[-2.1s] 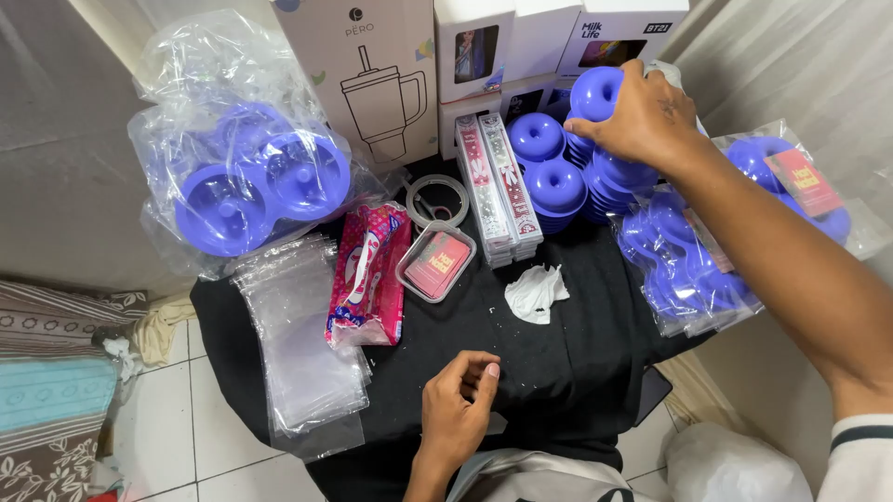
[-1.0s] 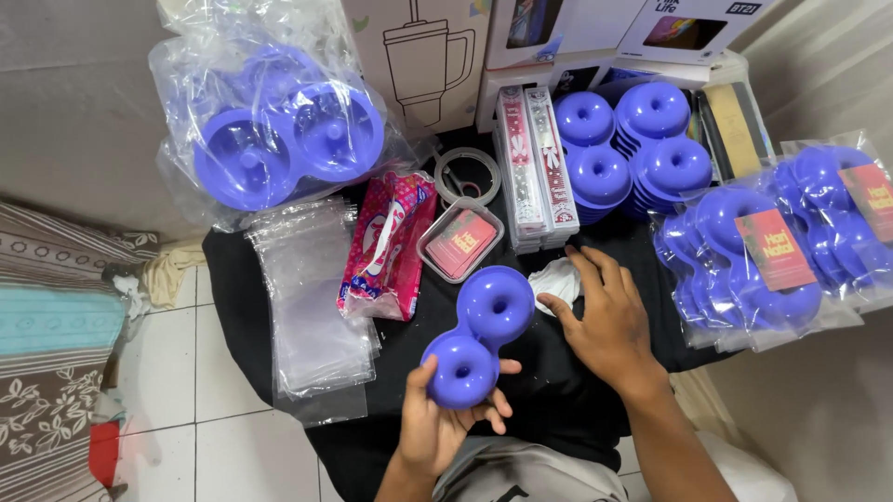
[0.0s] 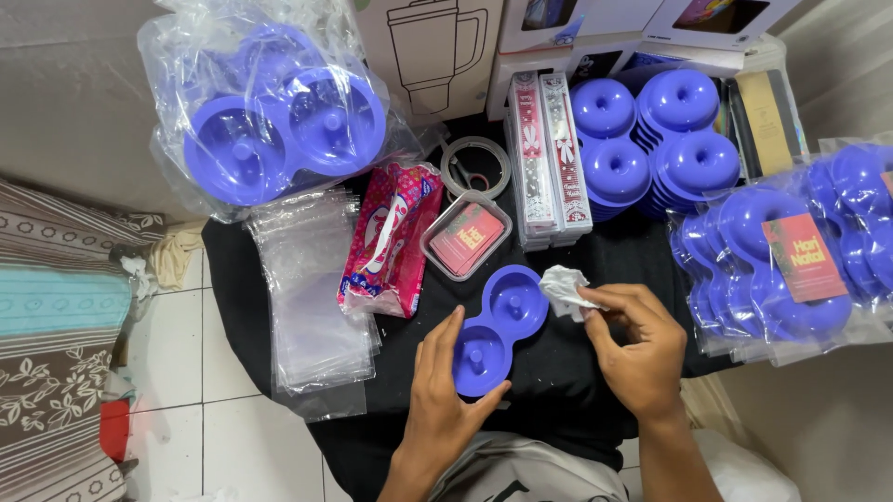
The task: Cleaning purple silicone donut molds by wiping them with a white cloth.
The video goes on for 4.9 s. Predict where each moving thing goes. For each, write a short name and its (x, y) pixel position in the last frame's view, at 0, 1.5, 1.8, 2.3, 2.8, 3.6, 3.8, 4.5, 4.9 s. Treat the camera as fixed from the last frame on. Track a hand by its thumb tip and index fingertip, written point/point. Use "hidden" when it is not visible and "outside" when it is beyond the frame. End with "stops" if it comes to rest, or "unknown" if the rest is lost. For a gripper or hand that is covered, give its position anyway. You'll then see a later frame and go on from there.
purple double donut mold: (497, 330) (502, 341) (505, 340) (495, 335) (491, 323) (497, 338) (502, 351) (493, 367) (495, 365)
small white cloth: (565, 290) (500, 300) (530, 332) (520, 319) (513, 315) (517, 324) (522, 338) (509, 345) (519, 332)
left hand: (507, 381)/(460, 310) (510, 399)/(479, 323) (506, 397)/(465, 335) (488, 375)/(449, 304) (480, 356)/(451, 279) (496, 393)/(450, 310) (518, 407)/(462, 337) (515, 391)/(479, 363) (517, 389)/(453, 350)
right hand: (587, 306)/(582, 290) (496, 336)/(485, 325) (530, 358)/(516, 348) (547, 325)/(537, 317) (541, 340)/(515, 332) (520, 347)/(517, 304) (531, 353)/(536, 319) (516, 345)/(521, 312) (535, 364)/(529, 356)

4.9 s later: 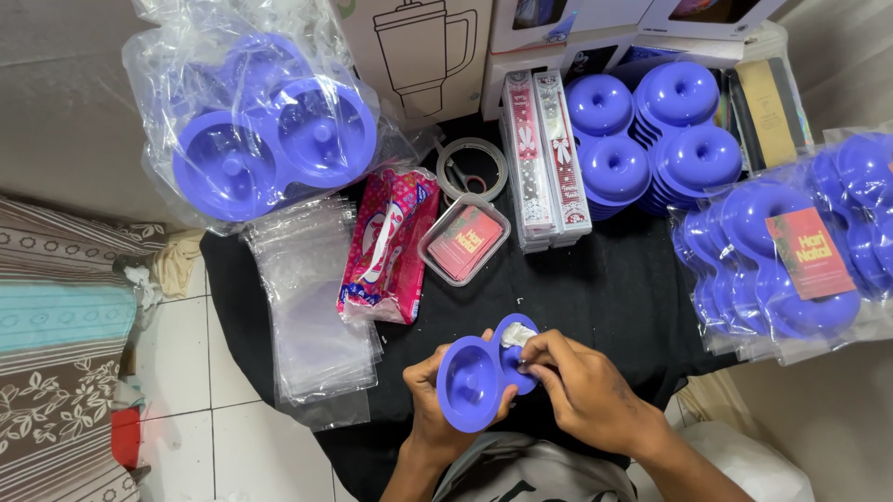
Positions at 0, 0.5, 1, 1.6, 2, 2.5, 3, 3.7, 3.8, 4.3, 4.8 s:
purple double donut mold: (494, 371) (496, 367) (485, 370) (491, 360) (490, 354) (493, 351) (491, 348) (476, 362) (474, 360) (474, 359) (469, 355)
small white cloth: (518, 336) (530, 358) (535, 344) (513, 307) (534, 316) (531, 339) (501, 339) (452, 343) (454, 358) (471, 357) (476, 453)
left hand: (517, 394)/(451, 357) (518, 389)/(451, 358) (502, 409)/(441, 338) (504, 394)/(440, 310) (496, 386)/(433, 297) (484, 362)/(443, 290) (476, 358)/(469, 307) (459, 341)/(484, 332) (449, 336)/(481, 328) (446, 330)/(470, 298) (447, 328)/(469, 319)
right hand: (534, 368)/(528, 361) (548, 352)/(513, 332) (550, 341)/(558, 326) (522, 350)/(520, 327) (541, 353)/(542, 332) (538, 357)/(515, 329) (513, 338)/(512, 320) (470, 342)/(448, 336) (475, 357)/(449, 351) (485, 352)/(476, 336) (498, 433)/(472, 446)

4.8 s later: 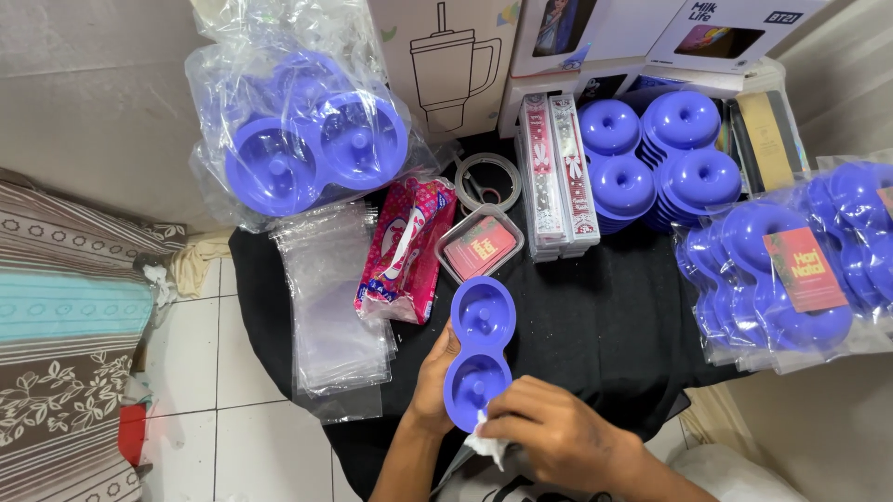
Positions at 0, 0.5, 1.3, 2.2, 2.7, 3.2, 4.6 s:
small white cloth: (487, 441) (493, 306) (502, 332) (497, 317) (522, 323) (492, 326) (535, 297)
left hand: (460, 328)/(481, 321) (465, 331)/(494, 297) (467, 328)/(496, 301) (470, 327)/(490, 298) (466, 328)/(495, 310) (478, 332)/(497, 294) (471, 332)/(496, 294)
right hand: (508, 424)/(484, 433) (502, 309)/(500, 295) (510, 338)/(495, 339) (508, 317)/(499, 312) (525, 322)/(514, 327) (492, 327)/(486, 312) (541, 306)/(541, 295)

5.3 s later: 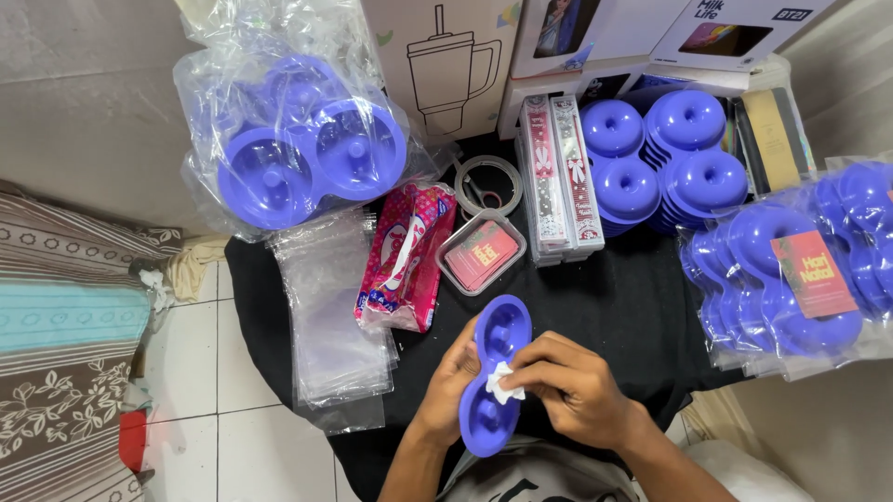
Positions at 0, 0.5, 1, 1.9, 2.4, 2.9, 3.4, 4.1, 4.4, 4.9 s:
purple double donut mold: (495, 374) (494, 377) (489, 370) (497, 375) (493, 378) (495, 380) (497, 386) (500, 372) (498, 376) (515, 379)
small white cloth: (504, 382) (534, 310) (524, 369) (506, 337) (506, 346) (510, 326) (515, 361) (531, 376) (542, 367) (560, 359)
left hand: (479, 347)/(499, 313) (479, 346)/(505, 306) (471, 342)/(490, 310) (483, 343)/(503, 309) (482, 344)/(502, 309) (474, 352)/(503, 309) (486, 359)/(503, 311) (518, 382)/(453, 331) (521, 380)/(447, 337) (543, 386)/(465, 319)
right hand: (518, 375)/(503, 384) (530, 324)/(536, 319) (527, 377)/(528, 378) (497, 351)/(490, 344) (503, 337)/(492, 337) (507, 328)/(518, 325) (511, 362)/(516, 330) (537, 376)/(531, 363) (544, 371)/(545, 356) (539, 367)/(544, 372)

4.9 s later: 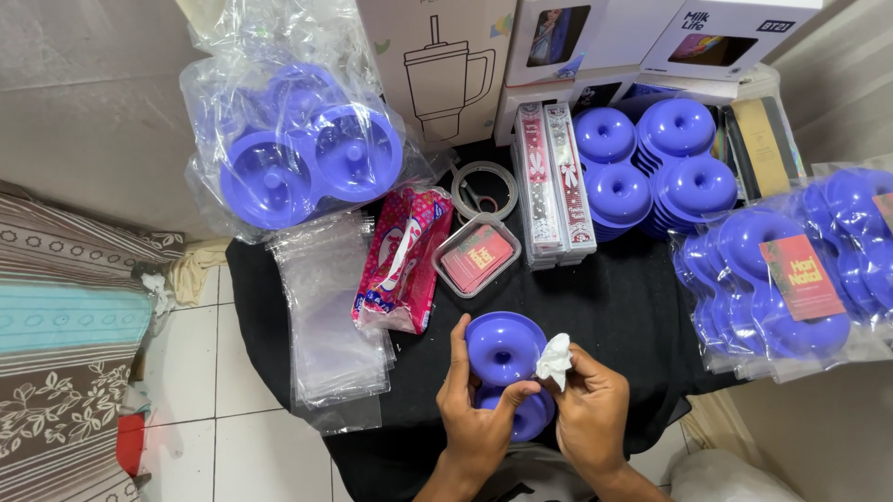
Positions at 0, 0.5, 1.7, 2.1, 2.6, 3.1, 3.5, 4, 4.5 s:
purple double donut mold: (509, 379) (537, 347) (501, 356) (509, 376) (508, 381) (505, 355) (516, 370) (508, 379) (467, 308)
small white cloth: (554, 360) (602, 316) (582, 322) (570, 342) (535, 371) (534, 345) (558, 322) (545, 328) (533, 345)
left hand: (536, 385)/(460, 320) (534, 405)/(475, 307) (474, 373)/(454, 338) (497, 381)/(485, 343) (508, 341)/(467, 305) (489, 354)/(443, 317) (510, 362)/(483, 309) (522, 378)/(514, 314) (475, 325)/(389, 291)
right hand: (533, 368)/(538, 373) (592, 329)/(587, 324) (581, 319)/(572, 327) (564, 331)/(563, 353) (524, 363)/(531, 377) (530, 332)/(527, 349) (553, 311)/(554, 334) (538, 320)/(544, 335) (532, 337)/(524, 356)

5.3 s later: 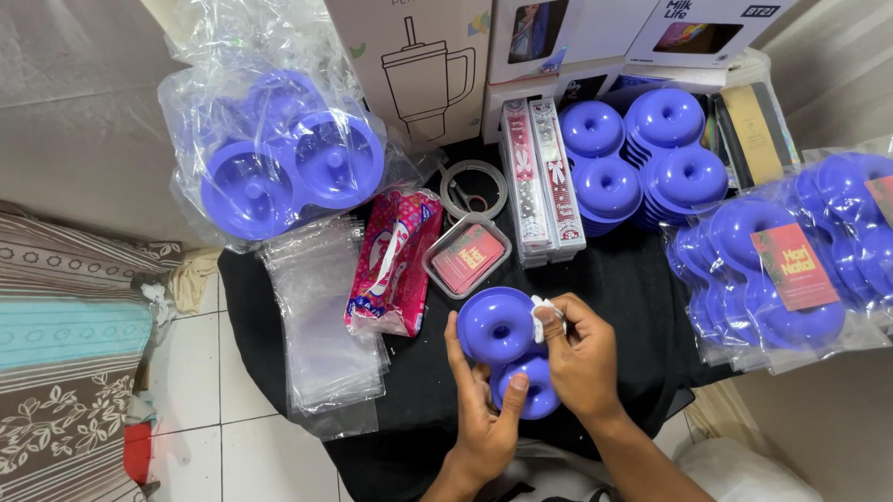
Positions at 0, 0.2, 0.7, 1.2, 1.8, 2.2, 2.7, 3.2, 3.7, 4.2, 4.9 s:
purple double donut mold: (509, 354) (503, 356) (502, 364) (513, 390) (521, 393) (517, 374) (512, 374) (477, 337) (491, 348) (463, 325) (468, 322)
small white cloth: (541, 318) (563, 302) (542, 338) (557, 330) (554, 322) (576, 309) (532, 316) (507, 355) (475, 353) (469, 433) (512, 331)
left hand: (519, 375)/(452, 318) (504, 374)/(438, 313) (495, 386)/(438, 325) (510, 403)/(494, 330) (522, 403)/(522, 348) (511, 385)/(504, 355) (515, 380)/(508, 347) (442, 325)/(467, 312) (434, 342)/(497, 310) (407, 316)/(442, 279) (414, 313)/(484, 272)
right hand: (539, 305)/(540, 333) (569, 292)/(545, 306) (538, 334)/(532, 341) (553, 320)/(553, 339) (552, 312)/(542, 328) (578, 309)/(578, 301) (556, 316)/(533, 306) (521, 359)/(518, 351) (497, 364)/(474, 367) (491, 417)/(464, 428) (521, 339)/(511, 325)

